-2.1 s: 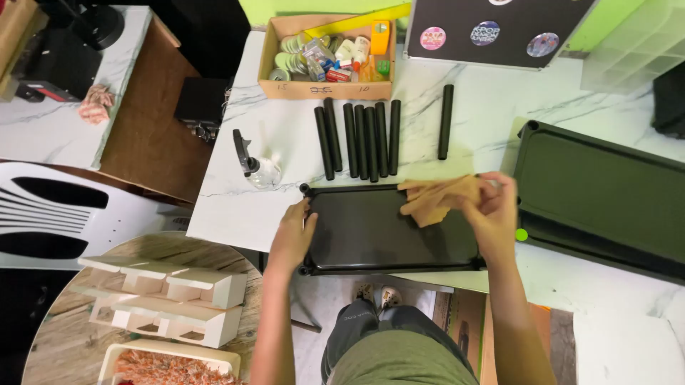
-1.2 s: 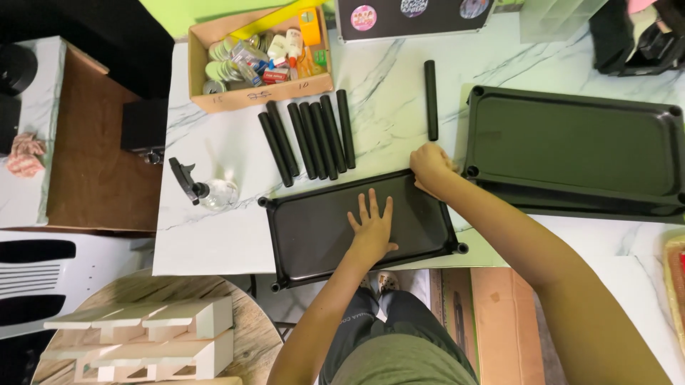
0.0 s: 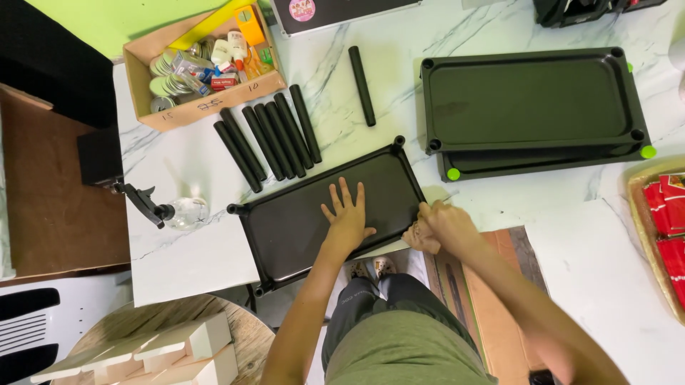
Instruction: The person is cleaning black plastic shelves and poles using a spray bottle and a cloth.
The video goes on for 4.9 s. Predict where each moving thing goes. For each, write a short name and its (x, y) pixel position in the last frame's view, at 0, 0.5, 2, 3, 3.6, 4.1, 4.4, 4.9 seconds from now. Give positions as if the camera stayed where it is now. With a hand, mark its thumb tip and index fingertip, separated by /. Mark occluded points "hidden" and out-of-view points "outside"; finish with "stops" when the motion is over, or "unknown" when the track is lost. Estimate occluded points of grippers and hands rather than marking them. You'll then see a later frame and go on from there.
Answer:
tan cleaning cloth: (423, 234) (419, 199) (374, 153) (364, 162) (273, 209) (285, 207) (276, 216) (274, 231)
black plastic shelf: (332, 217) (331, 215) (342, 208) (342, 211) (343, 213) stops
left hand: (374, 233)/(358, 183) (373, 232)/(356, 183) (317, 237)/(286, 220) (297, 238)/(265, 229) (288, 243)/(256, 235) (257, 237)/(247, 228) (261, 239)/(254, 231) (254, 238)/(252, 232)
right hand: (434, 219)/(432, 209) (432, 204)/(438, 194) (374, 163)/(377, 143) (358, 163)/(357, 158) (261, 225)/(253, 214) (276, 214)/(268, 203) (271, 231)/(252, 219) (269, 252)/(249, 237)

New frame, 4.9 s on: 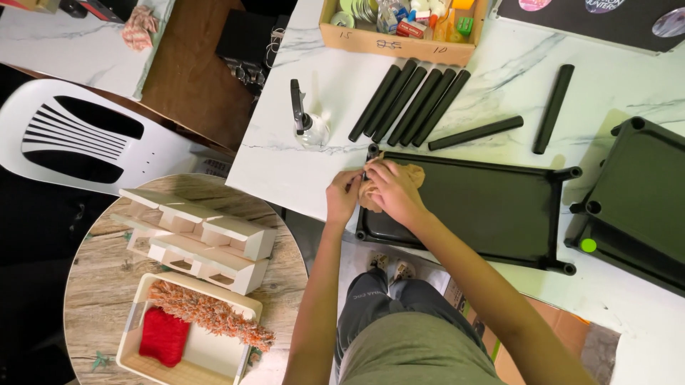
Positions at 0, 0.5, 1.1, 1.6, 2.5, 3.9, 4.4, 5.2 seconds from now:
tan cleaning cloth: (390, 182) (385, 189) (393, 205) (400, 216) (434, 203) (504, 221) (535, 168) (556, 176)
black plastic shelf: (460, 212) (461, 213) (464, 199) (465, 197) (471, 192) (457, 195) stops
left hand: (359, 176)/(360, 169) (370, 166)/(367, 150) (369, 164)/(367, 149) (369, 164)/(366, 147) (374, 166)/(366, 148) (435, 237)/(418, 175) stops
right hand: (372, 197)/(366, 173) (369, 199)/(366, 193) (400, 225)/(384, 201) (385, 244)/(377, 223) (415, 221)/(415, 199) (504, 241)/(514, 229) (541, 185)/(562, 173) (536, 186)/(554, 180)

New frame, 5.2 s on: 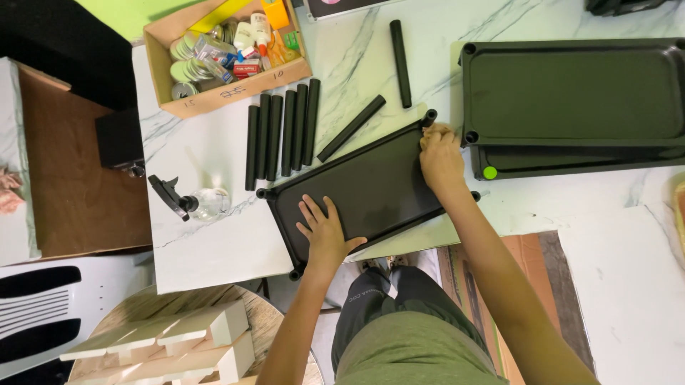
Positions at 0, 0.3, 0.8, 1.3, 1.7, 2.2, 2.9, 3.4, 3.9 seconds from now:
tan cleaning cloth: (437, 134) (436, 133) (359, 153) (374, 131) (313, 186) (386, 144) (323, 213) (302, 231) (415, 218)
left hand: (367, 242)/(324, 199) (367, 241)/(324, 198) (367, 241)/(322, 199) (366, 242)/(319, 200) (365, 239)/(318, 200) (305, 227)/(264, 215) (288, 235)/(278, 222) (287, 229)/(279, 222) (287, 235)/(276, 225)
right hand: (427, 149)/(438, 138) (417, 154)/(429, 134) (378, 171)/(373, 153) (371, 142)/(375, 129) (331, 206)/(324, 193) (397, 160)/(399, 148) (325, 217)/(333, 203) (311, 237)/(292, 238) (415, 207)/(413, 205)

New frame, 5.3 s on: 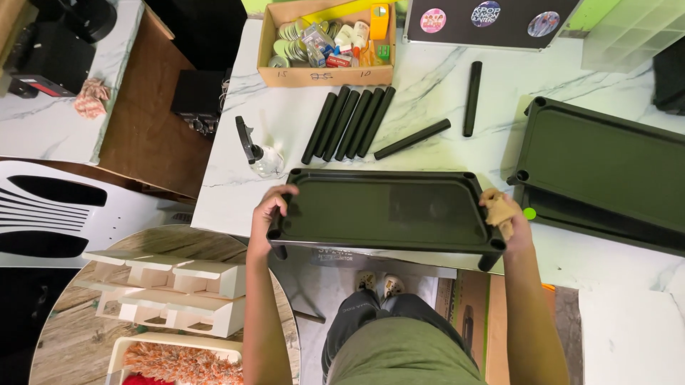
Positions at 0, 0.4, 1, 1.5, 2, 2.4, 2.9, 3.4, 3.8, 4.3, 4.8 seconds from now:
tan cleaning cloth: (500, 212) (474, 217) (457, 207) (387, 217) (400, 215) (466, 220) (568, 267) (623, 271) (664, 245) (535, 194) (438, 158)
black plastic shelf: (385, 212) (374, 208) (370, 199) (363, 198) stops
black plastic shelf: (608, 166) (608, 166) (608, 166) (608, 166) (608, 166) (608, 166) (608, 166) (606, 189) (606, 184) (614, 193) (524, 211)
left hand: (295, 218)/(281, 214) (285, 213)/(286, 189) (283, 194)/(282, 179) (357, 227)/(352, 193) (368, 194)/(374, 205) (460, 208)/(474, 213) (593, 256)/(595, 251) (518, 164)/(507, 159) (523, 172)/(528, 160) (497, 189)/(498, 165) (430, 207)/(421, 177)
right hand: (505, 193)/(487, 201) (482, 202)/(471, 203) (458, 194)/(458, 196) (404, 200)/(388, 205) (442, 202)/(431, 204) (507, 251)/(517, 240) (594, 278)/(564, 249) outside/(654, 265) outside (530, 235)/(528, 195) (445, 150)/(456, 101)

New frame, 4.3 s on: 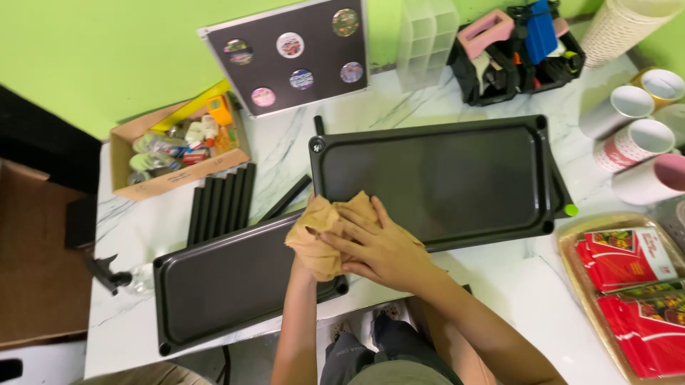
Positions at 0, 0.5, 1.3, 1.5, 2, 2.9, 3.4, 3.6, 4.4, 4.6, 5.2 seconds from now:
tan cleaning cloth: (332, 233) (232, 240) (143, 284) (192, 230) (242, 237) (177, 287) (214, 306) (207, 300) (287, 261) (299, 254) (215, 286)
black plastic shelf: (432, 186) (364, 235) (316, 247) (295, 239) (275, 251) (269, 228) (278, 237) (278, 238) (279, 238) (286, 241) (292, 241)
left hand: (333, 226)/(332, 202) (273, 271)/(260, 246) (227, 306)/(227, 282) (206, 313)/(203, 287) (191, 308)/(190, 286) (167, 289)/(199, 265) (167, 289)/(208, 270) (166, 287)/(217, 273) (169, 278)/(201, 265) (176, 276)/(210, 266) (180, 272)/(209, 264)
right hand: (345, 268)/(324, 237) (241, 229)/(216, 193) (141, 294)/(144, 266) (208, 226)/(217, 223) (225, 237)/(209, 216) (183, 333)/(176, 314) (203, 359)/(201, 350) (183, 346)/(178, 335) (297, 279)/(285, 266) (302, 245)/(302, 238) (243, 314)/(224, 319)

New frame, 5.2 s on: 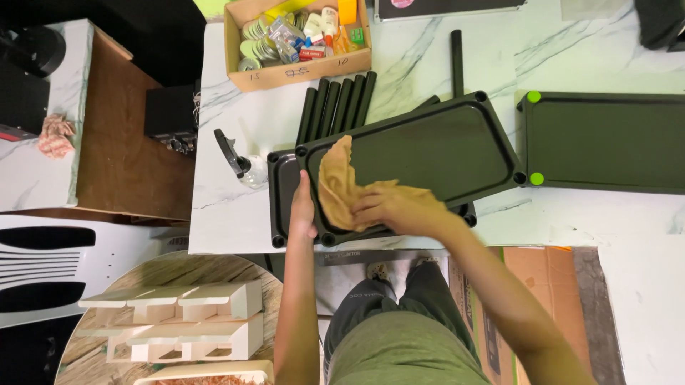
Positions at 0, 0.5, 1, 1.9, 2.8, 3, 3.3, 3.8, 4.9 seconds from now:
tan cleaning cloth: (351, 190) (394, 177) (363, 169) (386, 155) (391, 122) (405, 169) (452, 144) (465, 145) (480, 191)
black plastic shelf: (411, 167) (412, 168) (421, 168) (413, 169) (420, 177) (423, 177) (421, 178) (412, 182) (398, 188)
left hand: (302, 171)/(320, 172) (303, 172)/(321, 171) (316, 177)/(325, 175) (319, 181)/(317, 175) (372, 152)/(358, 126) (388, 154)/(375, 122) (385, 156)/(382, 130) (410, 150)/(409, 119) (456, 147)/(463, 118)
right hand: (375, 224)/(357, 224) (400, 216)/(389, 211) (322, 184)/(317, 171) (366, 178)/(366, 149) (394, 143)/(388, 117) (390, 148)/(383, 124) (458, 121)/(456, 103) (486, 109)/(490, 93) (478, 208)/(480, 188)

